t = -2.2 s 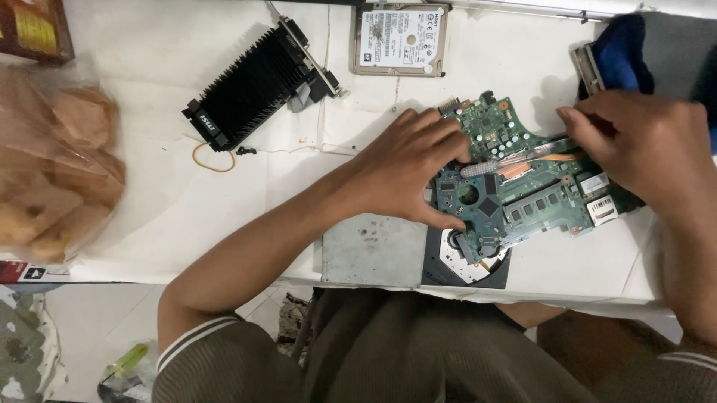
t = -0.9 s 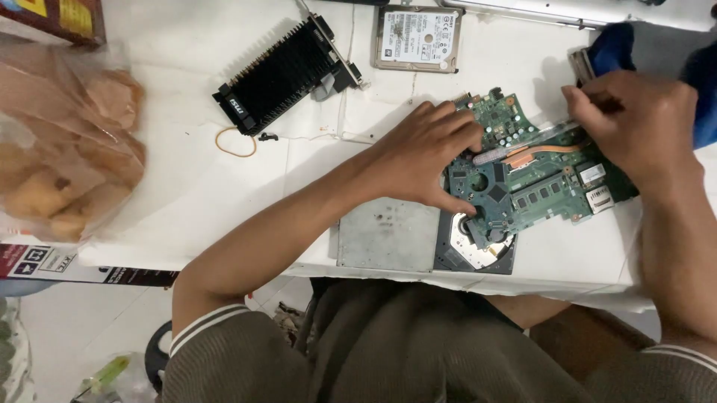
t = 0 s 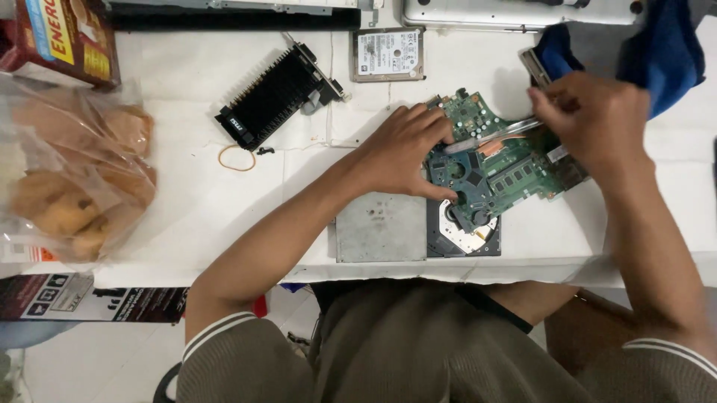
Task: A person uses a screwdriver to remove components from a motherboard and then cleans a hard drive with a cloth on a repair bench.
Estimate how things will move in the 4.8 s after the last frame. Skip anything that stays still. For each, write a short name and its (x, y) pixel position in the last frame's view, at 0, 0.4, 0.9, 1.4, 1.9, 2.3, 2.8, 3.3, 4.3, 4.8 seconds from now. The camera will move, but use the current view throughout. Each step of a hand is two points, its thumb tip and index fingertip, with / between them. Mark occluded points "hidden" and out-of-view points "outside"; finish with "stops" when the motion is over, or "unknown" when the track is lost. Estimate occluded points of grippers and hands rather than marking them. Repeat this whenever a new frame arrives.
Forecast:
clear plastic toothbrush: (497, 134) (479, 130) (483, 132) (499, 127) (486, 131) (492, 129) (484, 134) (496, 128) (479, 134) (491, 128)
right hand: (531, 92)/(548, 96) (503, 82)/(516, 80) (509, 86)/(526, 90) (529, 76)/(543, 80) (515, 83)/(528, 88) (520, 79)/(534, 83) (511, 85)/(528, 92) (525, 77)/(541, 82) (506, 89)/(523, 92) (520, 78)/(535, 80)

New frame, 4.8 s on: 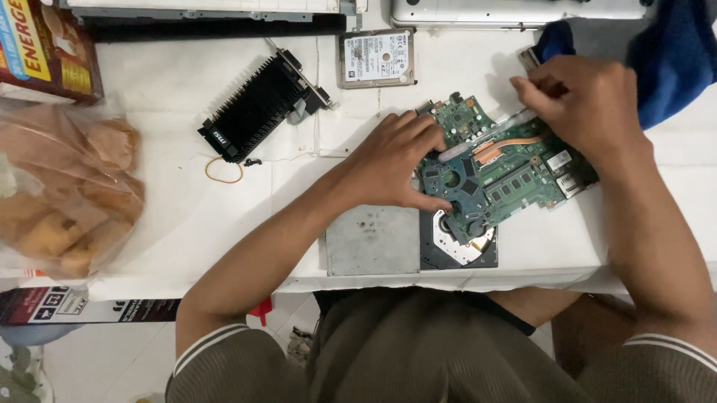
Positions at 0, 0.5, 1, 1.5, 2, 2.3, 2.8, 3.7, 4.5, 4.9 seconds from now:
right hand: (518, 79)/(535, 81) (506, 89)/(523, 95) (510, 87)/(525, 91) (509, 90)/(526, 94) (509, 91)/(523, 94) (510, 92)/(523, 94) (510, 92)/(522, 96) (513, 92)/(523, 101) (515, 92)/(527, 100) (521, 82)/(533, 87)

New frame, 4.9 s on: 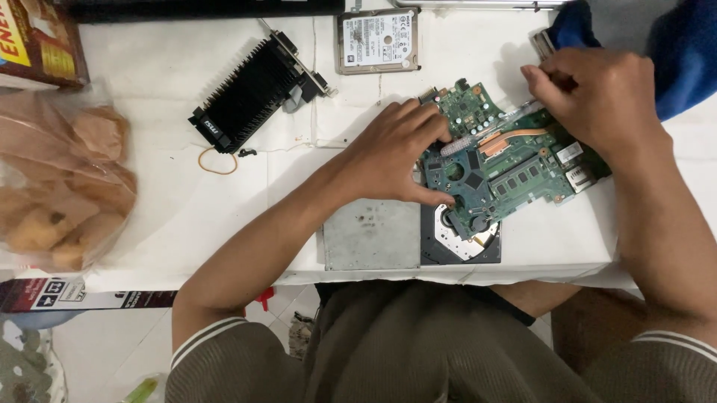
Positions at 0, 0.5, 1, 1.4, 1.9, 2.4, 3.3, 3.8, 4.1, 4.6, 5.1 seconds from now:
clear plastic toothbrush: (495, 127) (482, 135) (478, 137) (480, 137) (489, 132) (492, 131) (486, 137) stops
right hand: (531, 69)/(544, 73) (511, 82)/(530, 88) (506, 84)/(521, 91) (509, 85)/(524, 91) (521, 78)/(539, 90) (524, 75)/(541, 84) (516, 84)/(529, 88) (516, 85)/(528, 89) (515, 87)/(528, 89) (516, 89)/(526, 88) (512, 85)/(531, 87)

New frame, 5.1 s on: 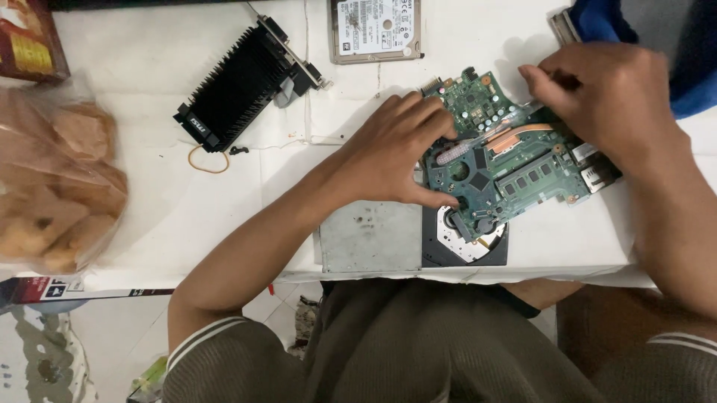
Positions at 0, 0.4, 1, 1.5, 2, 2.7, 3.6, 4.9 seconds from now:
clear plastic toothbrush: (494, 132) (506, 120) (479, 133) (492, 126) (499, 123) (491, 131) (502, 124) (494, 126)
right hand: (525, 72)/(547, 74) (541, 59)/(560, 61) (515, 74)/(534, 85) (528, 62)/(549, 74) (538, 62)/(560, 70) (527, 74)/(542, 74) (540, 58)/(562, 67) (532, 65)/(554, 76)

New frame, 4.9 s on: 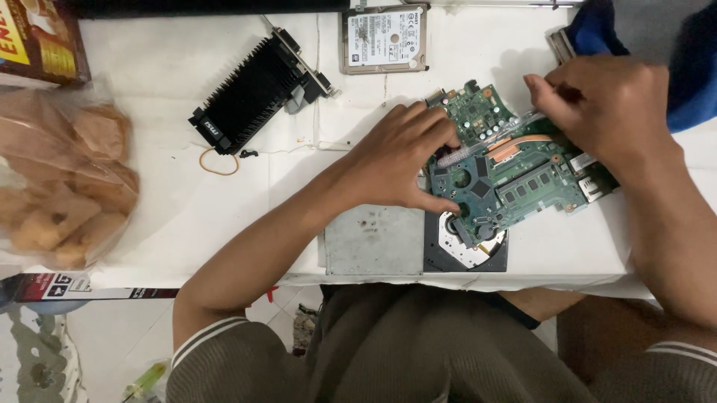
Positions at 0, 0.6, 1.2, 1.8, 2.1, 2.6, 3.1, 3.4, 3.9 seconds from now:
right hand: (531, 79)/(553, 90) (535, 77)/(555, 86) (532, 82)/(551, 86) (533, 82)/(549, 85) (532, 87)/(550, 90) (532, 81)/(558, 94) (522, 93)/(546, 103) (518, 98)/(542, 101) (533, 90)/(562, 89)

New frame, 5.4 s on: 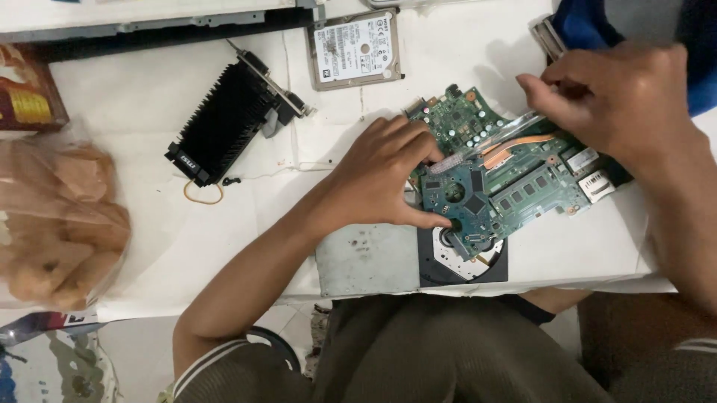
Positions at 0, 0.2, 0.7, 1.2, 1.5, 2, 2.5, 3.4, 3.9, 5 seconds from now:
clear plastic toothbrush: (491, 140) (466, 154) (488, 141) (473, 147) (480, 158) (481, 149) (469, 159) (479, 159) stops
right hand: (522, 87)/(552, 83) (488, 119)/(512, 114) (517, 88)/(540, 92) (500, 103)/(527, 104) (503, 117)/(537, 122) (515, 100)/(558, 127) (493, 119)/(539, 137) (506, 112)/(560, 131) (505, 112)/(561, 135) (502, 115)/(551, 131)

